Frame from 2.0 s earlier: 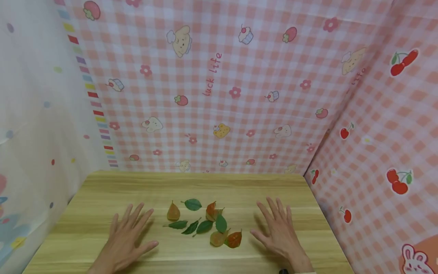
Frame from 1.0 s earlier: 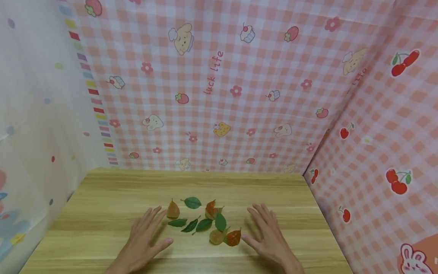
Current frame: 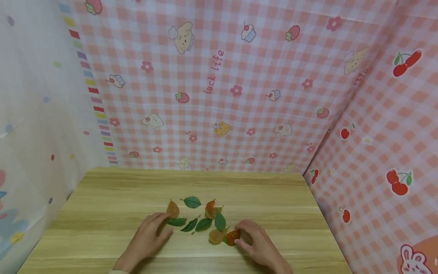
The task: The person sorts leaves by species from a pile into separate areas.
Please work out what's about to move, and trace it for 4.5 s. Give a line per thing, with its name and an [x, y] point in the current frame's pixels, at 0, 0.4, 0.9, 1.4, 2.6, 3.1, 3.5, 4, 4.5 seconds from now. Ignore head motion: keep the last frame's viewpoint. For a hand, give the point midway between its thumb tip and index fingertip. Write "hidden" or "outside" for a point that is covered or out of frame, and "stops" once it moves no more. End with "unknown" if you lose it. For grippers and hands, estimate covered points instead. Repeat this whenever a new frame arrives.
narrow green leaf: [177, 222] [178, 221] [179, 223] [174, 220] [125, 199] [116, 199] stops
red-orange leaf: [231, 237] [231, 242] [231, 245] [231, 244] [231, 244] [231, 245] [231, 244] [235, 242] [241, 230]
left hand: [174, 218] [174, 221] [174, 223] [170, 221] [124, 202] [114, 201] stops
right hand: [233, 230] [233, 234] [233, 236] [234, 237] [234, 237] [234, 237] [235, 238] [238, 237] [244, 227]

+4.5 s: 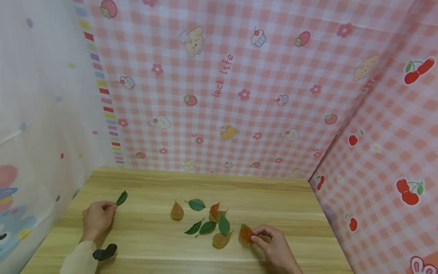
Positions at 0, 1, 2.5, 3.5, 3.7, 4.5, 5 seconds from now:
red-orange leaf: [246, 234] [258, 210] [248, 206] stops
left hand: [119, 203] [119, 202] [119, 202] [119, 202] [120, 202] [134, 199] [175, 212]
right hand: [249, 232] [258, 211] [249, 204] [248, 204] [250, 203] [253, 200] [241, 193]

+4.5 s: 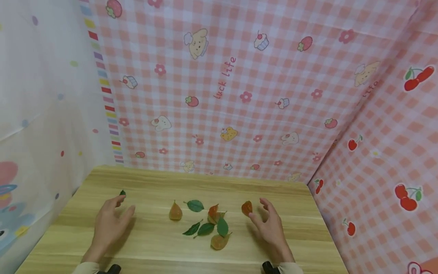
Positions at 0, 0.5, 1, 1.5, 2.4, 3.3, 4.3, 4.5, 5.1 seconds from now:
curled dark green leaf: [192, 229] [192, 229] [192, 229] [194, 229] [191, 233] [186, 237] [146, 208] [140, 206] [129, 204]
left hand: [133, 199] [173, 212] [191, 223] [191, 229] [187, 231] [182, 234] [144, 206] [139, 203] [131, 194]
right hand: [252, 202] [240, 195] [220, 191] [199, 195] [177, 203] [179, 211] stops

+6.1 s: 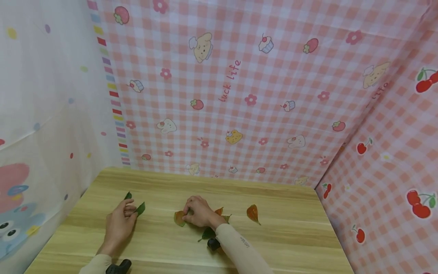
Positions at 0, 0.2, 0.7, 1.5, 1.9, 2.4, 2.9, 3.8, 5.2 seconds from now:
curled dark green leaf: [140, 209] [139, 208] [138, 203] stops
pointed orange leaf: [179, 218] [180, 218] [179, 218] [179, 218] [179, 217] [187, 206] [204, 210] [226, 209] [267, 212]
right hand: [185, 214] [185, 214] [185, 214] [184, 214] [184, 212] [191, 203] [205, 204] [230, 203] [267, 211]

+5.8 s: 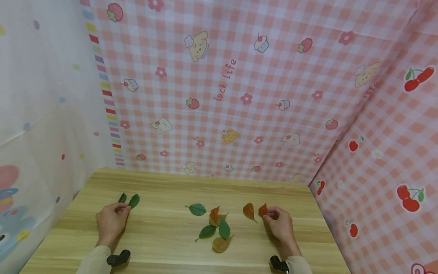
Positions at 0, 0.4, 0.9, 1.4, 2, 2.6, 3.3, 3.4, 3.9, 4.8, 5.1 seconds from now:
left hand: [132, 203] [132, 203] [132, 203] [132, 203] [134, 204] [150, 208] [183, 211] [186, 210] [191, 205] [190, 206] [189, 208]
right hand: [262, 210] [260, 211] [258, 211] [259, 210] [265, 208] [263, 208] [240, 221] [237, 226] [232, 231] [229, 233] [229, 234]

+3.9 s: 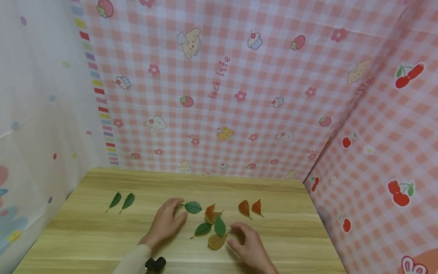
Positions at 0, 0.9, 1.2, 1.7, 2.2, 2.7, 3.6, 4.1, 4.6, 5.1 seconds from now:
broad green leaf: [193, 207] [193, 208] [192, 208] [189, 207] [179, 214] [163, 209] [142, 199] stops
left hand: [186, 203] [185, 204] [184, 206] [182, 208] [173, 218] [159, 213] [141, 206] stops

